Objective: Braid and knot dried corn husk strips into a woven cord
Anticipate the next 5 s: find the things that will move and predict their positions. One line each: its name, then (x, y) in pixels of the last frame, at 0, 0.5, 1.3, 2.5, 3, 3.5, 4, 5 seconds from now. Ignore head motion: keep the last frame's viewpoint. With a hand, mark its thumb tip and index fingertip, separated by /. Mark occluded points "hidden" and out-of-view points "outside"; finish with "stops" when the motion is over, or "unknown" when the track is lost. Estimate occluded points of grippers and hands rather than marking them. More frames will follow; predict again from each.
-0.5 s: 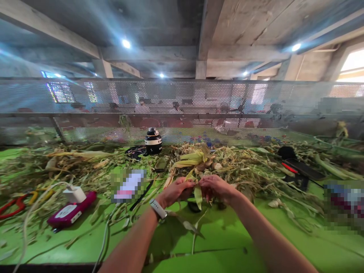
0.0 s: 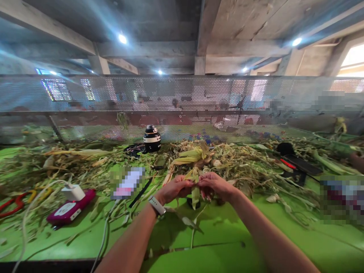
pale green corn husk strip: (195, 186) (197, 186) (195, 186) (188, 187) (196, 184) (194, 185) (194, 178) (186, 171)
right hand: (197, 184)/(203, 189) (197, 189)/(200, 192) (197, 190)/(201, 196) (306, 168)/(296, 183) (198, 194)/(203, 197) (193, 189)/(199, 195) (194, 182)/(199, 182) (198, 177)/(197, 179)

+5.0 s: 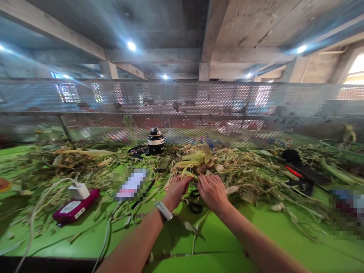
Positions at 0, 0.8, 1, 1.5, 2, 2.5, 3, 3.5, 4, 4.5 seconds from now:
pale green corn husk strip: (189, 174) (191, 178) (189, 177) (186, 175) (186, 183) (186, 180) (187, 183) (189, 180) (189, 183) (187, 185)
left hand: (194, 177)/(186, 183) (177, 166)/(193, 176) (183, 168)/(197, 178) (197, 178)/(200, 176) (184, 166)/(192, 174) (183, 165)/(189, 173) (188, 168)/(190, 175) (188, 168)/(192, 175) (183, 166)/(191, 174) (184, 166)/(192, 174)
right hand: (200, 181)/(199, 183) (190, 185)/(192, 188) (188, 186)/(192, 191) (189, 189)/(191, 191) (188, 188)/(192, 194) (192, 193)/(191, 196) (189, 192)/(190, 196) (189, 196)/(189, 197) (188, 197)/(191, 196) (186, 191)/(191, 194)

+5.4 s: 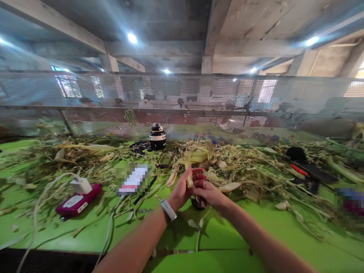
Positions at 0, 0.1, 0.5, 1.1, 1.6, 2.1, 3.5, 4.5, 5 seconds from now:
pale green corn husk strip: (190, 180) (194, 168) (195, 166) (193, 165) (198, 166) (201, 166) (204, 178) (209, 177) (208, 175)
left hand: (192, 166)/(202, 171) (196, 169)/(205, 172) (198, 175)/(200, 174) (196, 172)/(196, 171) (200, 176)/(200, 176) (203, 180)/(203, 182) (210, 188)/(207, 189) (204, 179)/(202, 190) (204, 178)/(197, 189)
right hand: (188, 190)/(195, 194) (192, 184)/(199, 189) (200, 178)/(202, 183) (199, 178)/(201, 181) (203, 172)/(206, 178) (201, 176)/(204, 176) (201, 176)/(201, 177) (213, 166)/(210, 173) (219, 159)/(221, 164)

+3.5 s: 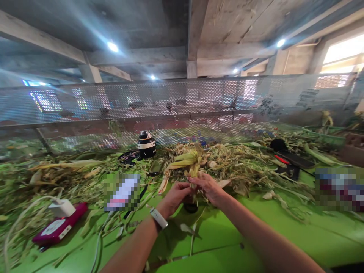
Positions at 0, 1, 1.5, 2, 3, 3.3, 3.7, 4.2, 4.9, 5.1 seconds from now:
pale green corn husk strip: (193, 180) (197, 178) (197, 177) (197, 176) (193, 175) (193, 176) (192, 172) (193, 170) stops
left hand: (199, 189)/(198, 191) (193, 181)/(192, 193) (192, 180)/(188, 192) (192, 178)/(190, 191) (191, 177)/(195, 183) (190, 176)/(193, 185) (189, 175)/(189, 184) (190, 175)/(192, 184) stops
right hand: (190, 179)/(191, 179) (200, 167)/(198, 174) (206, 160)/(208, 164) unknown

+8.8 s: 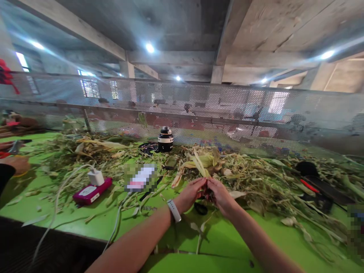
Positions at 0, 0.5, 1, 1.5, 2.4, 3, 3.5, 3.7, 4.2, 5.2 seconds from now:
pale green corn husk strip: (201, 168) (197, 168) (192, 167) (193, 168) (192, 167) (209, 175) (212, 175) (215, 175) (211, 177) (174, 161)
left hand: (208, 181)/(211, 183) (204, 177)/(205, 177) (201, 174)/(200, 175) (202, 177)/(201, 176) (197, 172)/(197, 174) (207, 182)/(207, 183) (211, 186)/(209, 188) (211, 186)/(211, 189) (211, 187)/(209, 192) (172, 154)/(173, 156)
right hand: (203, 181)/(204, 185) (207, 187)/(203, 184) (204, 185)/(202, 175) (203, 185)/(200, 182) (202, 193)/(203, 199) (208, 178)/(205, 181) (208, 179)/(209, 179) (210, 179)/(211, 178) unknown

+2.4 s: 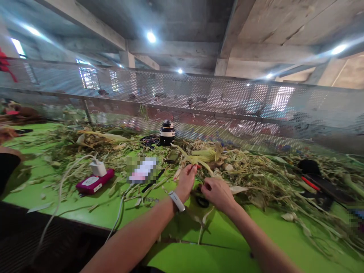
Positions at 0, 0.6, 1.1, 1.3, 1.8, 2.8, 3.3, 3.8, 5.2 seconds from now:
pale green corn husk strip: (195, 161) (212, 170) (215, 170) (218, 169) (214, 172) (177, 155) (173, 153) (172, 148) (201, 169)
left hand: (199, 167)/(199, 168) (210, 176)/(210, 177) (213, 180)/(211, 183) (214, 181)/(213, 183) (214, 182)/(211, 186) (175, 148)/(175, 150) (172, 146)/(173, 149) (172, 145)/(173, 148) (204, 170)/(202, 174)
right hand: (204, 187)/(205, 193) (211, 172)/(207, 176) (211, 173)/(211, 174) (212, 174)/(214, 173) unknown

